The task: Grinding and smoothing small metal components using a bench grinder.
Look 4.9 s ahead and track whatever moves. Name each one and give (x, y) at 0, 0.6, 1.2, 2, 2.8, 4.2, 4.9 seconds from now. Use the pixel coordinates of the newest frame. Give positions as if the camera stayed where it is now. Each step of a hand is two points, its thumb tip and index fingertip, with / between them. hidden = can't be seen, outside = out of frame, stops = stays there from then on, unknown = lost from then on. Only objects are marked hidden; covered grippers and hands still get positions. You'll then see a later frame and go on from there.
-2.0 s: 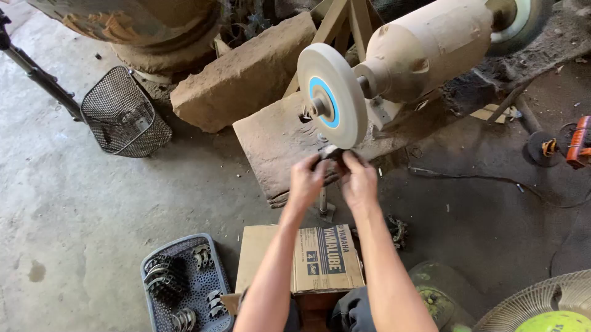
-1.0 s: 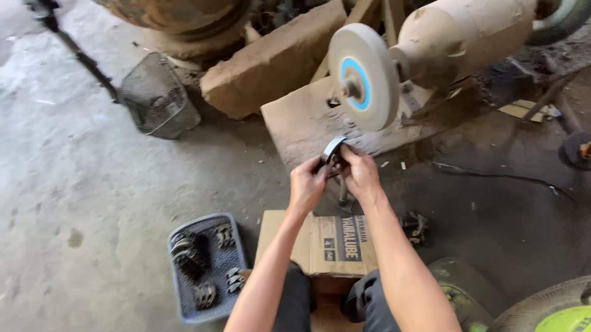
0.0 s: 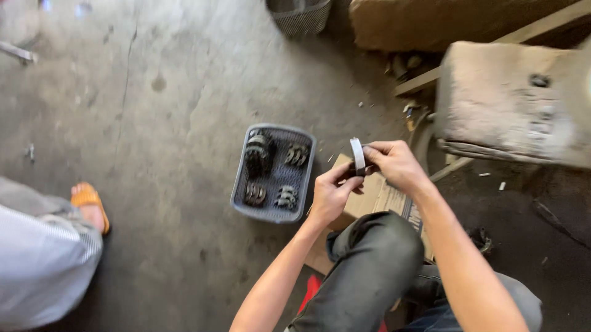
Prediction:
curved metal clutch shoe: (357, 156) (282, 125) (382, 172) stops
curved metal clutch shoe: hidden hidden hidden hidden (461, 221) (529, 159) (512, 149)
left hand: (360, 179)/(361, 164) (300, 160)/(295, 161) (304, 151)/(301, 151) (578, 272)/(578, 255) (509, 238)/(517, 220) (522, 163)/(520, 154) (510, 146)/(506, 143)
right hand: (364, 150)/(358, 156) (348, 145)/(347, 143) (356, 156)/(354, 154) (503, 263)/(500, 262) (449, 218)/(452, 215) (528, 167)/(526, 161) (524, 153)/(520, 146)

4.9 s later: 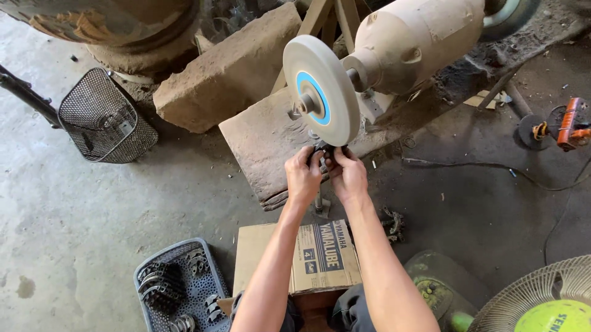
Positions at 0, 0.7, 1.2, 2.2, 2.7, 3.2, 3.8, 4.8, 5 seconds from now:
curved metal clutch shoe: (326, 150) (326, 151) (325, 151) (324, 153) (316, 155) (320, 151) (313, 151) (314, 153) (312, 148)
left hand: (319, 152)/(315, 151) (322, 153)/(320, 151) (320, 156)/(317, 154) (320, 157)/(317, 151) (310, 164)/(307, 154) (315, 162)/(313, 156) (305, 165)/(305, 159) (308, 164)/(307, 160) (303, 163)/(302, 162)
right hand: (338, 146)/(334, 142) (342, 146)/(340, 140) (339, 146)/(336, 139) (338, 145)/(336, 138) (329, 151)/(325, 145) (332, 148)/(330, 142) (321, 148)/(319, 142) stops

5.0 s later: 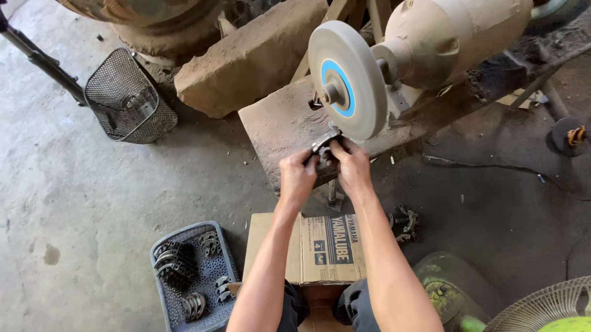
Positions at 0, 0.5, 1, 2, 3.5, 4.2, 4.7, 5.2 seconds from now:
curved metal clutch shoe: (325, 141) (325, 145) (320, 146) (344, 150) (339, 149) (313, 165) (235, 231) (196, 261)
left hand: (315, 157)/(314, 156) (316, 158)/(316, 153) (311, 156)/(310, 148) (332, 156)/(331, 152) (328, 153)/(330, 141) (304, 188)/(304, 174) (246, 245)/(245, 233) (214, 262)/(209, 261)
right hand: (334, 142)/(330, 139) (334, 143)/(329, 140) (331, 145)/(326, 142) (356, 149)/(349, 147) (353, 143)/(346, 141) (321, 156)/(313, 155) (241, 217)/(237, 219) (216, 238)/(217, 233)

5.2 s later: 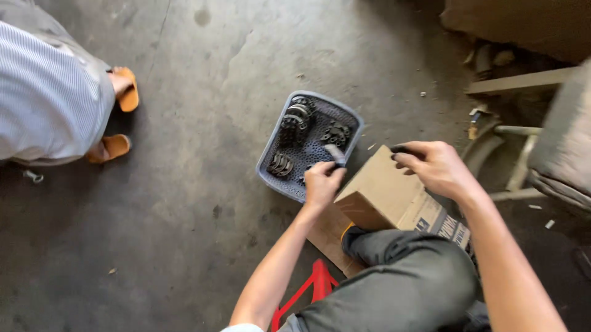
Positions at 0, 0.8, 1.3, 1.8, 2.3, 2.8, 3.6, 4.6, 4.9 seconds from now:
curved metal clutch shoe: (335, 155) (291, 118) (285, 136) stops
left hand: (342, 168)/(336, 163) (303, 120)/(299, 124) (334, 117)/(327, 123) (575, 265)/(559, 254) outside (452, 296)/(468, 274) (475, 299)/(485, 277) (511, 306)/(509, 282) (513, 305)/(513, 281)
right hand: (399, 158)/(394, 154) (402, 161)/(399, 158) (403, 155)/(400, 152) outside/(583, 265) (455, 298)/(450, 298) (481, 283)/(489, 294) (472, 273)/(473, 274) (494, 288)/(480, 280) (496, 287)/(501, 296)

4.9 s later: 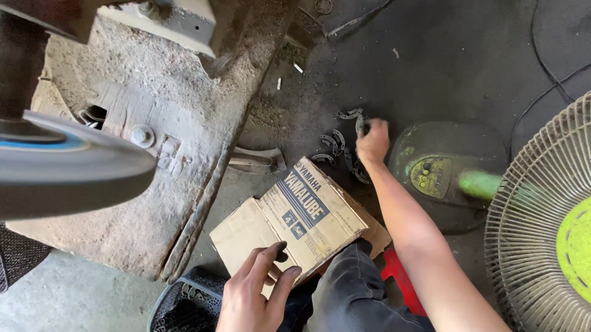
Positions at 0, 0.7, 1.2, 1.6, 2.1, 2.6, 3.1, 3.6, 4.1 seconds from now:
curved metal clutch shoe: (360, 126) (345, 129) (288, 129) (222, 162) (208, 156) (204, 160) (202, 167) (195, 168) (189, 169)
left hand: (295, 270)/(280, 241) (290, 253)/(277, 233) (285, 220)/(270, 208) (226, 193)/(218, 186) (188, 175)/(188, 171) (180, 175)/(177, 172) (182, 179)/(177, 176) (190, 185)/(185, 181) (187, 187)/(179, 182)
right hand: (362, 124)/(372, 120) (345, 128)/(346, 123) (294, 131)/(290, 127) (238, 146)/(226, 148) (231, 131)/(223, 134) (226, 134)/(214, 134) (218, 138)/(209, 140) (211, 143)/(204, 140) (203, 149)/(193, 144)

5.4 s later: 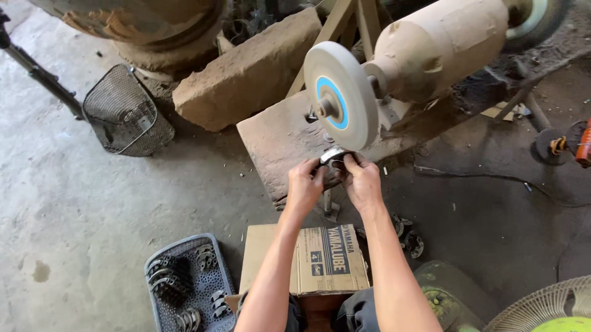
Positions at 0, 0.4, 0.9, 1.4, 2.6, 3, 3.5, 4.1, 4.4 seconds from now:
left hand: (323, 168)/(322, 159) (335, 166)/(334, 162) (324, 165)/(323, 160) (329, 165)/(328, 167) (322, 167)/(321, 166) (321, 166)/(320, 163) (314, 164)/(314, 162) (320, 165)/(319, 160) (322, 164)/(320, 155)
right hand: (347, 154)/(340, 149) (354, 148)/(349, 143) (346, 149)/(338, 149) (347, 147)/(339, 150) (342, 151)/(336, 147) (341, 148)/(336, 145) (335, 150)/(329, 148) (343, 149)/(336, 147) (345, 150)/(338, 147)

